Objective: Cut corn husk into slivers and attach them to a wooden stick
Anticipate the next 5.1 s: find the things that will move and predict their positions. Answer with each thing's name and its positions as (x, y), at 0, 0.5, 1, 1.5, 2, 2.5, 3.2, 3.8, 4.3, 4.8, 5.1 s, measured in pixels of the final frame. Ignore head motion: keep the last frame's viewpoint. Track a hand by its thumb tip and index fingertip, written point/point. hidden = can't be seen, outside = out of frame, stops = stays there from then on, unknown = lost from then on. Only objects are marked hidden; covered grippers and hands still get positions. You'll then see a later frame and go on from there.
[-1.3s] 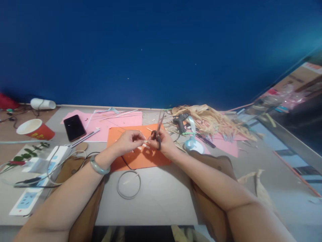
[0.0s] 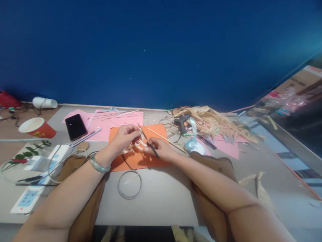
black-handled scissors: (147, 141) (148, 141) (148, 140) (147, 141) (148, 141) (150, 137) (150, 138) (154, 147) (154, 136) (148, 141) (148, 141)
pale corn husk sliver: (141, 134) (142, 134) (141, 135) (138, 128) (139, 129) (135, 177) (138, 184) stops
pale corn husk sliver: hidden hidden hidden hidden hidden hidden (139, 146) (143, 147) (143, 137) stops
left hand: (143, 132)/(140, 135) (143, 132)/(139, 136) (143, 132)/(139, 135) (137, 124)/(134, 127) (139, 125)/(135, 127) (137, 173)/(136, 176) (140, 146)/(139, 148) (148, 145)/(144, 147) (146, 135)/(141, 137) stops
right hand: (143, 150)/(151, 148) (143, 150)/(152, 149) (143, 148)/(153, 148) (143, 151)/(148, 149) (143, 150)/(150, 149) (147, 145)/(154, 141) (149, 145)/(154, 142) (152, 145)/(153, 144) (148, 141)/(153, 140) (142, 149)/(150, 147) (142, 148)/(151, 147)

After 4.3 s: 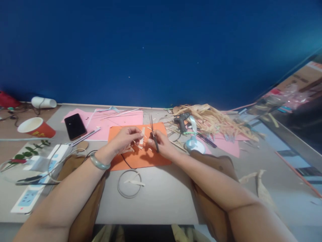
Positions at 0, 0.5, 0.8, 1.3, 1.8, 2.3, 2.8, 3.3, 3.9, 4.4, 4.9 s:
black-handled scissors: (153, 134) (148, 140) (148, 140) (147, 140) (147, 140) (147, 140) (149, 139) (147, 141) (147, 141) (147, 141) (159, 132)
pale corn husk sliver: (142, 136) (142, 135) (142, 135) (143, 136) (143, 137) (143, 137) (139, 130) (138, 127) (137, 127) (138, 127) (146, 140)
left hand: (145, 134)/(141, 136) (144, 133)/(141, 133) (144, 133)/(140, 135) (144, 132)/(140, 135) (144, 133)/(141, 135) (144, 133)/(140, 136) (141, 129)/(137, 131) (139, 126)/(136, 128) (139, 126)/(136, 128) (139, 126)/(135, 129) (144, 143)/(144, 141)
right hand: (147, 140)/(152, 139) (142, 148)/(150, 146) (142, 147)/(150, 146) (141, 147)/(151, 146) (142, 147)/(151, 146) (142, 146)/(150, 146) (142, 147)/(150, 146) (141, 149)/(148, 149) (141, 148)/(149, 150) (142, 148)/(149, 150) (148, 141)/(154, 136)

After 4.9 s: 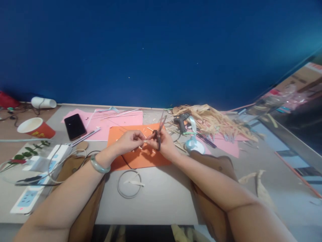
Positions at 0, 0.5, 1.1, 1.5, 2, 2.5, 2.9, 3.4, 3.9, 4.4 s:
black-handled scissors: (158, 132) (160, 132) (149, 139) stops
pale corn husk sliver: (146, 140) (145, 138) (139, 128) (139, 128) (139, 128) (138, 128) (138, 128) (138, 127) (138, 128) (141, 132)
left hand: (144, 144)/(144, 141) (146, 139)/(144, 138) (136, 126)/(134, 125) (137, 125)/(134, 125) (137, 126)/(136, 126) (137, 126)/(135, 126) (137, 126)/(135, 126) (137, 126)/(135, 126) (137, 126)/(134, 125) (141, 131)/(140, 134)
right hand: (148, 141)/(154, 136) (148, 140)/(154, 137) (142, 146)/(150, 145) (141, 148)/(149, 147) stops

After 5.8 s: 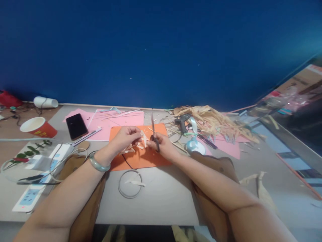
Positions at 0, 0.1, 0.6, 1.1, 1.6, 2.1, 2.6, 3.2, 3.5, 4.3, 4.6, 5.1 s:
black-handled scissors: (154, 134) (157, 133) (160, 133) (158, 135) (151, 138) (150, 141) (149, 141) (150, 140) (150, 140) (160, 129) stops
pale corn husk sliver: (144, 138) (146, 138) (147, 138) (148, 142) (143, 132) (144, 133) (144, 135) (144, 135) (144, 135) (137, 179) stops
left hand: (144, 134)/(142, 137) (145, 135)/(143, 137) (147, 137)/(149, 136) (149, 142)/(149, 142) (145, 132)/(143, 133) (146, 133)/(143, 135) (145, 134)/(143, 136) (144, 135)/(143, 136) (143, 134)/(142, 136) (141, 149)/(141, 151) (139, 138)/(140, 140) (138, 137)/(138, 141)
right hand: (146, 144)/(153, 142) (147, 144)/(154, 140) (150, 142)/(152, 140) (150, 146)/(150, 145) (146, 148)/(153, 144) (144, 149)/(153, 146) (144, 149)/(153, 147) (144, 148)/(154, 147) (145, 147)/(155, 146) (153, 132)/(158, 138) stops

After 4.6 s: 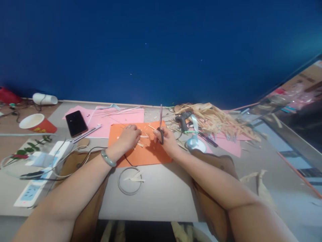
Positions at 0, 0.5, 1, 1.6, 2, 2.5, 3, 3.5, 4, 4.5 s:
black-handled scissors: (160, 126) (161, 127) (164, 126) (165, 125) (159, 133) (159, 132) (150, 137) stops
pale corn husk sliver: (144, 136) (143, 137) (144, 131) (151, 133) (148, 141) (146, 145) (145, 133) stops
left hand: (139, 135)/(140, 137) (138, 135)/(139, 138) (142, 131)/(142, 133) (145, 135)/(146, 137) (147, 136)/(148, 137) (149, 145)/(147, 145) (144, 132)/(141, 132) stops
right hand: (153, 130)/(159, 136) (153, 131)/(160, 135) (155, 130)/(160, 133) (154, 132)/(158, 134) (151, 142)/(156, 139) (150, 140)/(156, 138) (144, 144)/(152, 144) stops

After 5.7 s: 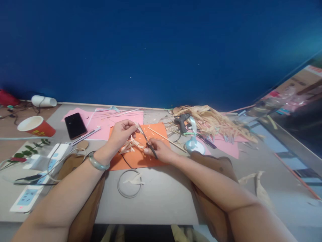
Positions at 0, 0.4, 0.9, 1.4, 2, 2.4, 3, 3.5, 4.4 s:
black-handled scissors: (148, 142) (148, 142) (148, 142) (151, 137) (161, 134) (162, 133) (148, 141) stops
pale corn husk sliver: (139, 128) (139, 128) (138, 128) (139, 130) (147, 142) (145, 137) (142, 136) (142, 138) (138, 129)
left hand: (139, 126)/(136, 128) (139, 126)/(136, 128) (139, 126)/(136, 128) (140, 129)/(136, 129) (146, 142)/(144, 142) (147, 136)/(143, 135) (144, 134)/(142, 137) (143, 136)/(142, 140) (139, 127)/(135, 130)
right hand: (142, 150)/(150, 149) (142, 149)/(151, 149) (143, 149)/(151, 151) (144, 146)/(152, 145) (149, 142)/(154, 138) (149, 141)/(155, 137) (143, 151)/(151, 148) stops

